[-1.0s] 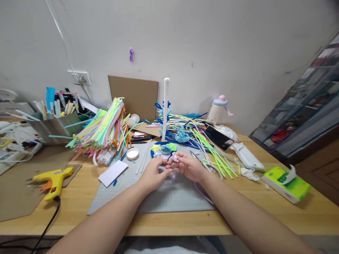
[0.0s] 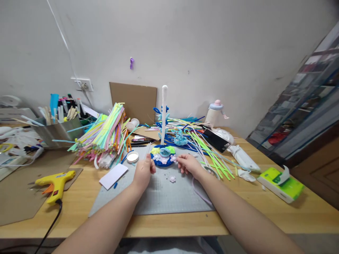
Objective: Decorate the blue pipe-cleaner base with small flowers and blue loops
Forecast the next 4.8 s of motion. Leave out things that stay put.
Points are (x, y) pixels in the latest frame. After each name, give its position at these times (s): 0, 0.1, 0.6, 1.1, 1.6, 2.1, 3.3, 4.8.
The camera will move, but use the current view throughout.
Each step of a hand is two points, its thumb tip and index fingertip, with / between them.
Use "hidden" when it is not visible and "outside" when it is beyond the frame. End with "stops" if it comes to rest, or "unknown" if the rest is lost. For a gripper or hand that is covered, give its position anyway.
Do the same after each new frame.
larger lilac pipe-cleaner flower: (174, 159) (173, 159) (173, 159) (169, 163) (166, 166) (166, 168) (172, 160) (169, 166)
left hand: (151, 155)/(156, 171) (162, 163)/(164, 173) (169, 179)/(171, 180) (169, 165)/(167, 165) (169, 167)/(168, 169) (170, 168)/(167, 170) (169, 181)/(170, 181) (168, 170)/(166, 173)
right hand: (175, 158)/(177, 161) (174, 160)/(177, 163) (174, 160)/(177, 163) (171, 162)/(172, 165) (168, 166)/(168, 167) (168, 168)/(171, 173) (174, 159)/(176, 163) (172, 164)/(173, 168)

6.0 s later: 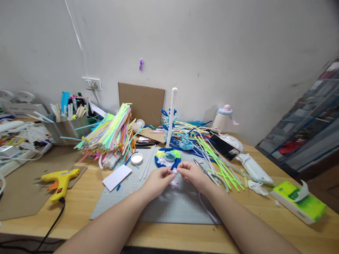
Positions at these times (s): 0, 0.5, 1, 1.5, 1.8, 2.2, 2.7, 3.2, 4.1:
smaller lilac pipe-cleaner flower: (175, 171) (172, 173) (171, 172) (179, 165) stops
left hand: (175, 174)/(174, 179) (172, 177)/(170, 181) (170, 174)/(168, 179) (169, 179)/(169, 183) (171, 181)/(170, 183) stops
right hand: (176, 169)/(179, 172) (172, 175)/(174, 179) (174, 173)/(174, 176) (179, 165)/(183, 169) (179, 165)/(182, 169) (180, 164)/(182, 168) stops

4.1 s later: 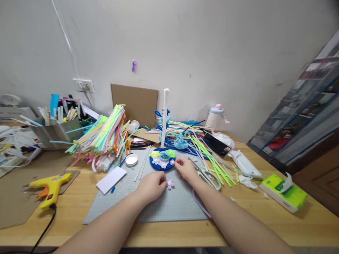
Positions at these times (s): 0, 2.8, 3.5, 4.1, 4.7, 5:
larger lilac pipe-cleaner flower: (170, 185) (170, 185) (170, 185) (169, 184) (172, 164) (173, 164)
smaller lilac pipe-cleaner flower: (172, 162) (173, 163) (169, 172) (162, 178) stops
right hand: (174, 163)/(175, 165) (174, 164)/(176, 167) (170, 172)/(172, 174) (171, 183)/(172, 180) (172, 163)/(176, 166) (173, 164)/(176, 167)

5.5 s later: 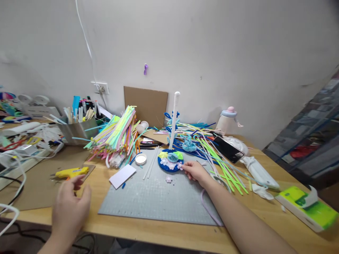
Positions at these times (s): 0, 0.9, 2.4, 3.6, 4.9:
larger lilac pipe-cleaner flower: (181, 166) (181, 166) (194, 196) (198, 201) (191, 160)
yellow hot glue gun: (71, 174) (94, 168) (153, 217) (155, 218) (112, 192)
left hand: (90, 185)/(86, 177) (99, 179)/(85, 171) (156, 229)/(161, 230) (158, 230)/(159, 233) (119, 196)/(122, 192)
right hand: (180, 166)/(184, 170) (184, 168)/(182, 167) (188, 195)/(188, 196) (191, 193)/(192, 194) (191, 160)/(192, 161)

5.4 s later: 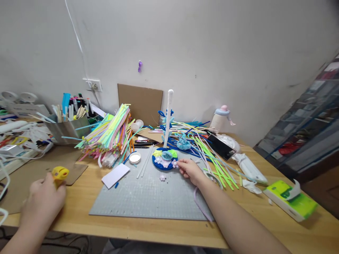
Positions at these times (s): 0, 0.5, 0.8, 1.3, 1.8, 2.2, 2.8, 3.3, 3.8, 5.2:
yellow hot glue gun: (58, 176) (67, 177) (64, 181) stops
left hand: (66, 181)/(58, 181) (75, 179)/(62, 179) (121, 176)/(121, 164) (174, 179)/(177, 164) (176, 181)/(176, 163) (177, 181)/(176, 164) (166, 169)/(167, 157) (153, 165)/(153, 153) (152, 164)/(152, 152) (156, 160)/(153, 147)

